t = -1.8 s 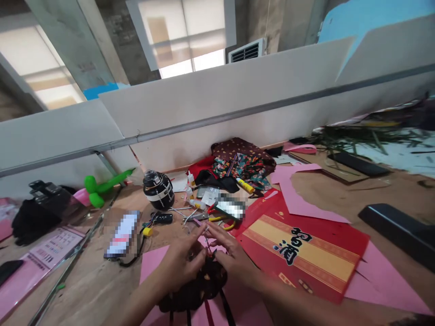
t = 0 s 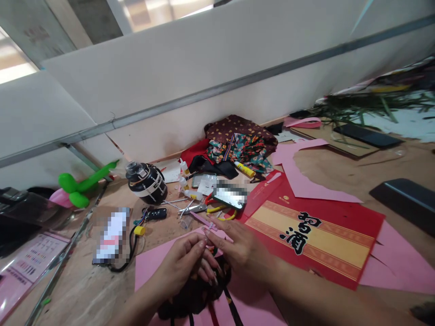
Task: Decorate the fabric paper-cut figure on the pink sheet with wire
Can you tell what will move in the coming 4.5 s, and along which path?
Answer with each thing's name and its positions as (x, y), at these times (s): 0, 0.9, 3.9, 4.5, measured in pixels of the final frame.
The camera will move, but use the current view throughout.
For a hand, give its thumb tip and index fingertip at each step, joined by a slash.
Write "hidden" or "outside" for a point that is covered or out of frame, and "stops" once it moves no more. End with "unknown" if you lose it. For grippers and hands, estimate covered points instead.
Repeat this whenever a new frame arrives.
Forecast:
left hand: (212, 240)/(213, 248) (210, 237)/(211, 245) (87, 249)/(94, 235) (138, 172)/(142, 162)
right hand: (222, 242)/(205, 233) (225, 250)/(205, 231) (172, 184)/(170, 174) (176, 188)/(175, 177)

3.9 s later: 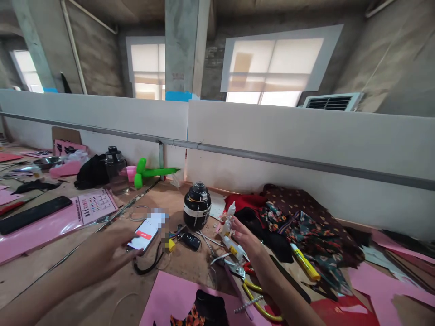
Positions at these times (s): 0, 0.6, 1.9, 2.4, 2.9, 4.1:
black water jug with white lettered strap: (197, 207) (198, 207) (205, 207) stops
left hand: (146, 238)/(150, 227) (202, 195)/(206, 187) (210, 186)/(210, 187) (209, 186)/(210, 188) (208, 187)/(210, 187) (210, 209)/(205, 183)

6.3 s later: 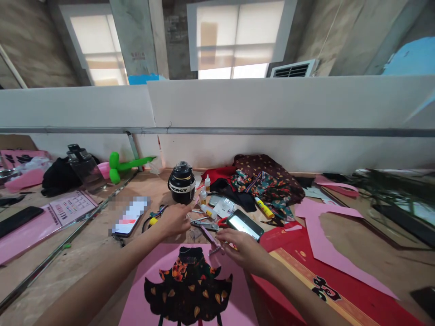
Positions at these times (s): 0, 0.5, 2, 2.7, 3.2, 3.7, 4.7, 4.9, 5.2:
thin silvery-pink wire strip: (204, 226) (204, 228) (196, 198) (203, 208) (205, 217) (204, 217) (201, 205) stops
left hand: (188, 220)/(190, 218) (188, 219)/(188, 221) (187, 199)/(186, 201) (190, 209)/(195, 211) (206, 222)/(210, 229) (205, 220)/(208, 229) (201, 204)/(201, 212) (202, 204)/(202, 211) (203, 205)/(205, 213)
right hand: (223, 243)/(212, 242) (222, 244)/(212, 245) (227, 202)/(224, 190) (214, 203)/(213, 205) (210, 208)/(208, 209) (207, 208)/(212, 219) (215, 204)/(199, 201) (215, 203)/(199, 200) (205, 206)/(198, 203)

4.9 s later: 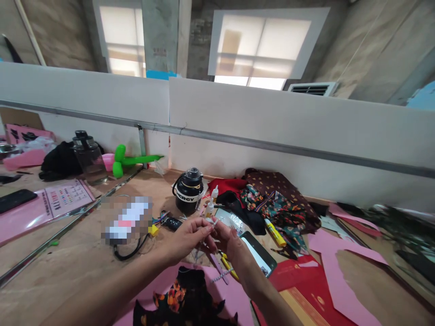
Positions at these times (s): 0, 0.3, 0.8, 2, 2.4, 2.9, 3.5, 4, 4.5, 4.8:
thin silvery-pink wire strip: (214, 224) (215, 228) (215, 231) (215, 227) (216, 228) (211, 232) (213, 232) (214, 227) (205, 234) (217, 223)
left hand: (216, 226)/(213, 232) (216, 227)/(216, 235) (219, 232)/(219, 240) (217, 227)/(214, 238) (218, 227)/(217, 236) (212, 223)/(218, 237) (212, 226)/(217, 235) (203, 219)/(218, 223) (208, 227)/(213, 229) (196, 224)/(212, 212)
right hand: (232, 227)/(210, 217) (220, 229)/(209, 221) (217, 230)/(211, 227) (224, 227)/(205, 224) (219, 230)/(204, 225) (219, 229)/(206, 224) (215, 237)/(215, 244) (215, 233)/(214, 239) (206, 240)/(204, 239) (225, 227)/(223, 226)

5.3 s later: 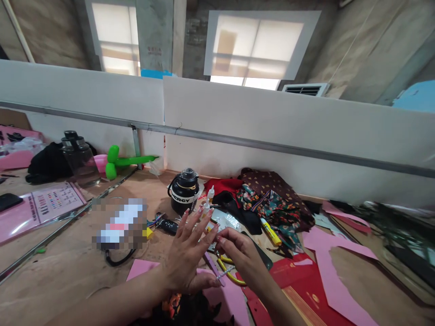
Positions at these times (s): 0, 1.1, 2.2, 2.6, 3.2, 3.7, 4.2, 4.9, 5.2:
thin silvery-pink wire strip: (213, 233) (215, 233) (219, 240) (211, 237) (220, 235) (218, 236) (218, 237) (218, 237) (214, 228)
left hand: (221, 284)/(220, 226) (222, 283)/(222, 229) (226, 278)/(224, 241) (211, 255)/(217, 230) (205, 250)/(224, 231) (204, 250)/(223, 232) (203, 252)/(224, 232) (213, 256)/(225, 232) (204, 243)/(218, 220)
right hand: (218, 236)/(216, 244) (219, 238)/(214, 242) (218, 252)/(212, 264) (217, 260)/(207, 241) (224, 236)/(219, 245) (222, 239)/(217, 246) (222, 239)/(217, 245) (221, 238)/(220, 245) (217, 238)/(217, 244)

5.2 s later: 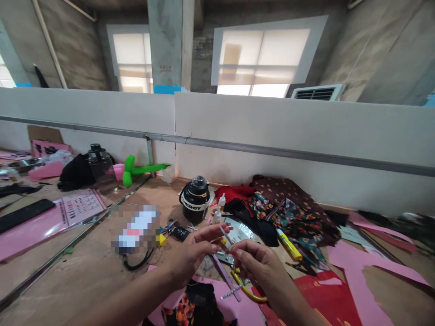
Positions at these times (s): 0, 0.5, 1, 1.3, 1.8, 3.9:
thin silvery-pink wire strip: (226, 237) (232, 243) (232, 246) (226, 238) (207, 222) (211, 250)
left hand: (217, 252)/(231, 229) (223, 267)/(236, 236) (226, 265)/(236, 237) (212, 236)/(223, 222) (179, 195)/(188, 188) (192, 195)/(190, 188)
right hand: (231, 247)/(231, 254) (232, 243)/(232, 255) (233, 248)/(232, 254) (233, 251)/(232, 255) (231, 251)/(230, 255) (218, 261)/(219, 275)

